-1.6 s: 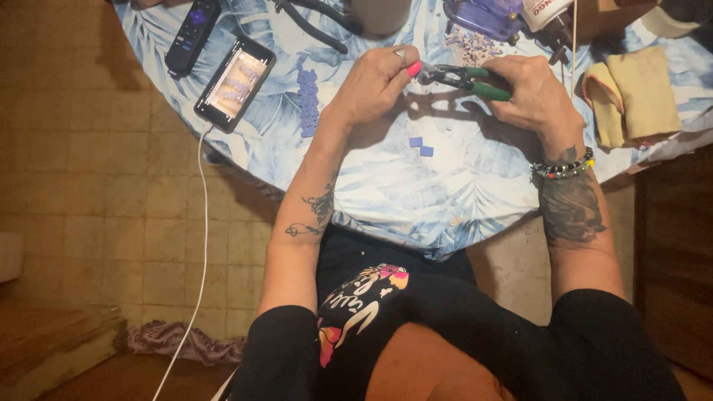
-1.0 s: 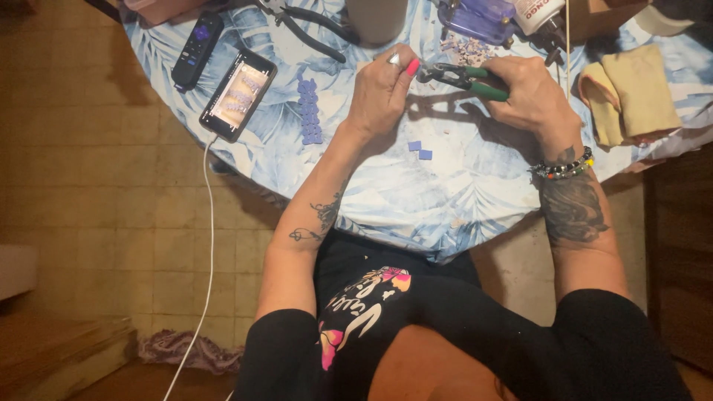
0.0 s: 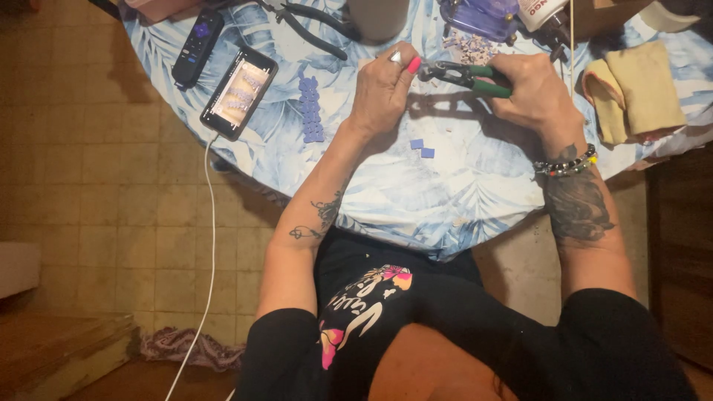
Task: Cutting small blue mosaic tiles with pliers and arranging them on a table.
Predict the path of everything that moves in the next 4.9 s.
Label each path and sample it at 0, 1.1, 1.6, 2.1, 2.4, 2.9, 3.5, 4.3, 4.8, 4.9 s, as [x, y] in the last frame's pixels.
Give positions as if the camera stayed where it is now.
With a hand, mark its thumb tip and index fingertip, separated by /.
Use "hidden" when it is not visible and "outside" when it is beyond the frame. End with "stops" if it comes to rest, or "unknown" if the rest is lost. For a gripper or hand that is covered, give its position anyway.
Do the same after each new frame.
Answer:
green-handled tile nippers: [463, 75] [468, 71] [468, 71] [466, 75] [467, 75] [466, 75] [490, 101] [452, 82] stops
small blue mosaic tile: [423, 65] [427, 59] [427, 61] [425, 67] [425, 67] [426, 67] [426, 60] [374, 132] [303, 113] [304, 115]
left hand: [412, 59]/[410, 77] [420, 60]/[412, 73] [418, 60]/[413, 77] [416, 64]/[406, 82] [416, 65]/[405, 82] [417, 64]/[404, 82] [413, 55]/[425, 76] [351, 138]/[348, 136] [300, 120]/[307, 129] [302, 123]/[309, 127]
right hand: [483, 86]/[495, 84] [488, 83]/[491, 75] [492, 86]/[505, 80] [490, 90]/[486, 71] [489, 87]/[485, 70] [486, 83]/[485, 71] [486, 130]/[520, 91] [384, 141]/[369, 115] [317, 118]/[304, 107] [317, 121]/[301, 107]

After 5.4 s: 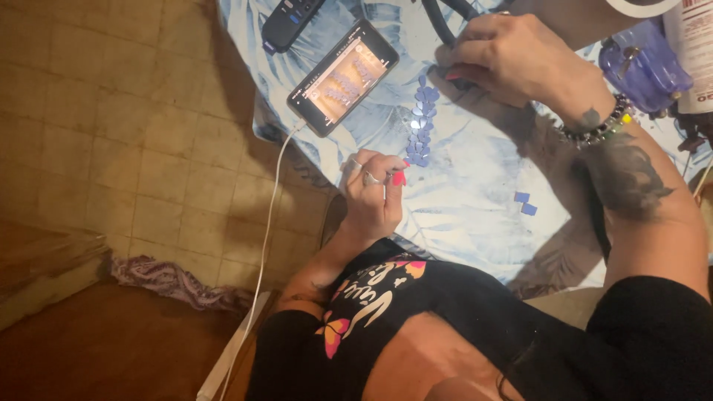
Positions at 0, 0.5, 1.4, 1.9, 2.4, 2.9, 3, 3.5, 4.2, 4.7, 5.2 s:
left hand: [395, 172]/[404, 165] [399, 167]/[409, 169] [401, 165]/[409, 167] [399, 164]/[408, 167] [399, 164]/[408, 167] [399, 167]/[410, 168] [401, 169]/[409, 170] [488, 264]/[479, 253] [519, 252]/[523, 244] [550, 262]/[554, 240] [538, 256]/[536, 243]
right hand: [453, 71]/[451, 59] [440, 74]/[431, 63] [437, 74]/[429, 67] [436, 75]/[429, 67] [435, 76]/[431, 67] [440, 74]/[430, 67] [451, 70]/[435, 64] [555, 215]/[541, 193] [554, 242]/[569, 230] [553, 250]/[555, 248] [595, 229]/[625, 241]

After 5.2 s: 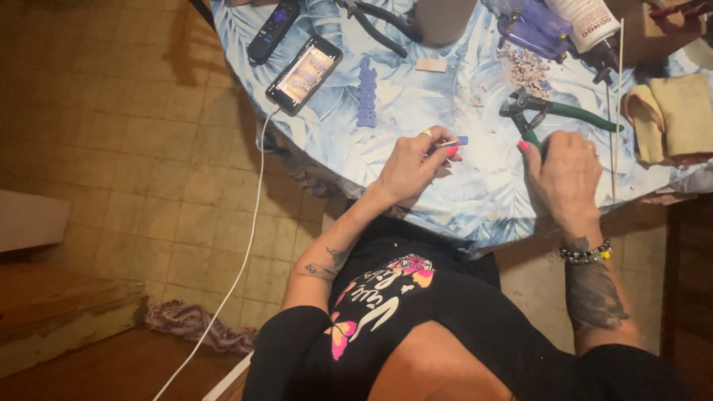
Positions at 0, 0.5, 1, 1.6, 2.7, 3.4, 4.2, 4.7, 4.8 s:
green-handled tile nippers: [543, 115] [622, 89] [569, 116] [524, 70] [515, 82] [516, 81] [518, 87] [518, 82] [517, 81]
small blue mosaic tile: [462, 140] [472, 121] [512, 44] [473, 40] [487, 61] stops
left hand: [453, 149]/[455, 144] [468, 125]/[476, 119] [506, 48]/[511, 37] [472, 30]/[474, 29] [487, 49]/[470, 70] [484, 52]/[468, 71] [486, 57]/[467, 74] [484, 55]/[475, 72] [483, 56]/[476, 73]
right hand: [526, 146]/[555, 150] [660, 122]/[661, 149] [560, 133]/[565, 110] [532, 88]/[538, 73] [544, 100]/[550, 89] [540, 103]/[534, 77] [537, 101]/[533, 81] [539, 98]/[544, 93] [541, 100]/[547, 94]

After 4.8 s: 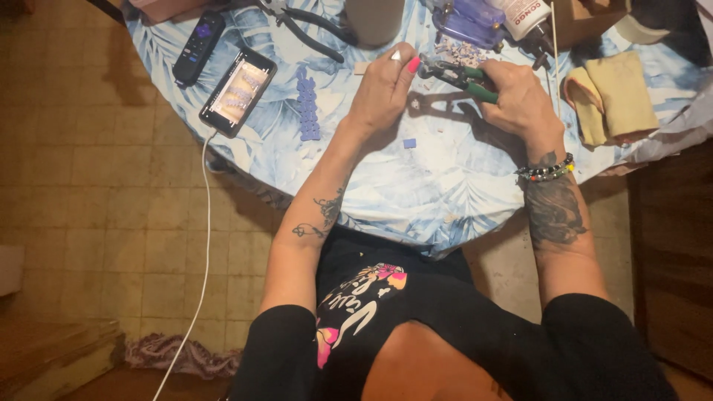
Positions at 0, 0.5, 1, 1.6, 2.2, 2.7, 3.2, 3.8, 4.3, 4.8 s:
green-handled tile nippers: [460, 76] [461, 80] [456, 83] [460, 77] [457, 81] [459, 85] [458, 91] [458, 87] stops
small blue mosaic tile: [422, 62] [420, 66] [419, 73] [423, 64] [419, 70] [421, 75] [420, 84] [422, 75] [422, 69] [420, 69]
left hand: [413, 60]/[411, 77] [412, 61]/[406, 79] [413, 68]/[402, 81] [417, 61]/[409, 78] [413, 63]/[396, 83] [415, 69]/[403, 88] [413, 80]/[398, 95] [416, 71]/[405, 89] [417, 65]/[408, 81] [415, 64]/[411, 86]
right hand: [483, 96]/[488, 89] [480, 97]/[481, 89] [473, 98]/[473, 83] [484, 95]/[490, 90] [477, 96]/[472, 77] [479, 96]/[474, 81] [481, 104]/[476, 86] [482, 102]/[474, 81] stops

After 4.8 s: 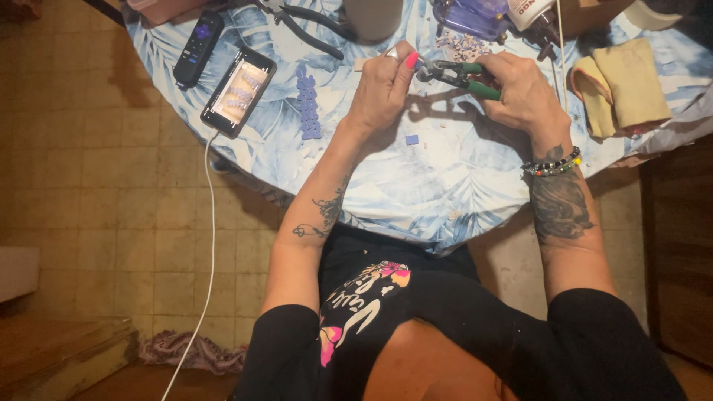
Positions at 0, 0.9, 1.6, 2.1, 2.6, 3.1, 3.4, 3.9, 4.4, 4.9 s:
left hand: [414, 57]/[411, 80] [414, 62]/[396, 90] [414, 68]/[389, 90] [414, 60]/[397, 82] [416, 61]/[405, 80] [415, 60]/[399, 83] [413, 66]/[389, 88] [413, 62]/[404, 85] stops
right hand: [479, 87]/[475, 70] [481, 94]/[474, 77] [479, 92]/[478, 79] [484, 91]/[483, 87] [484, 91]/[481, 85] [482, 89]/[492, 87] [485, 97]/[476, 78] [480, 91]/[478, 79] [480, 86]/[499, 85] [490, 98]/[483, 79]

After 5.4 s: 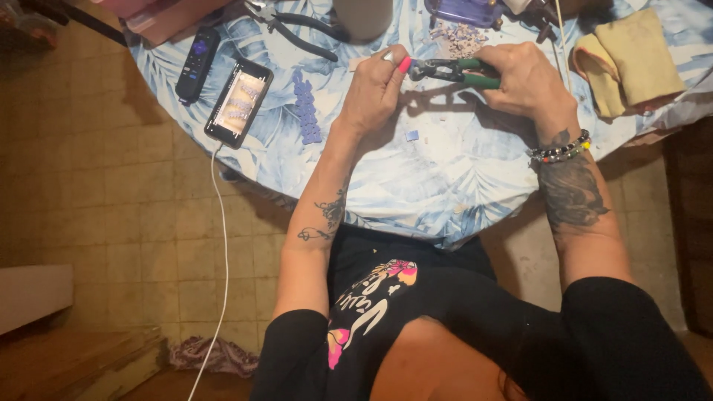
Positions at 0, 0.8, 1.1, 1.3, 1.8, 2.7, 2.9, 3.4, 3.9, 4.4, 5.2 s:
green-handled tile nippers: [456, 71] [455, 69] [454, 70] [455, 71] [454, 72] [457, 70] [456, 70] [474, 48] [474, 63] [471, 62] [465, 67]
small blue mosaic tile: [413, 65] [414, 64] [413, 66] [413, 68] [412, 69] [413, 65] [413, 64] [425, 67] [440, 86] stops
left hand: [406, 59]/[397, 79] [406, 60]/[392, 80] [406, 63]/[397, 80] [406, 64]/[390, 82] [407, 66]/[390, 86] [409, 62]/[392, 82] [408, 61]/[393, 80] [422, 68]/[409, 88] [438, 83]/[434, 100] [433, 77]/[433, 97] [439, 78]/[434, 99]
right hand: [484, 83]/[480, 70] [485, 85]/[476, 62] [480, 86]/[474, 61] [487, 86]/[479, 68] [480, 82]/[484, 76] [489, 82]/[485, 71] [482, 81]/[474, 64] [456, 69]/[458, 53] [441, 84]/[441, 68] [445, 89]/[438, 68] [436, 89]/[448, 66]

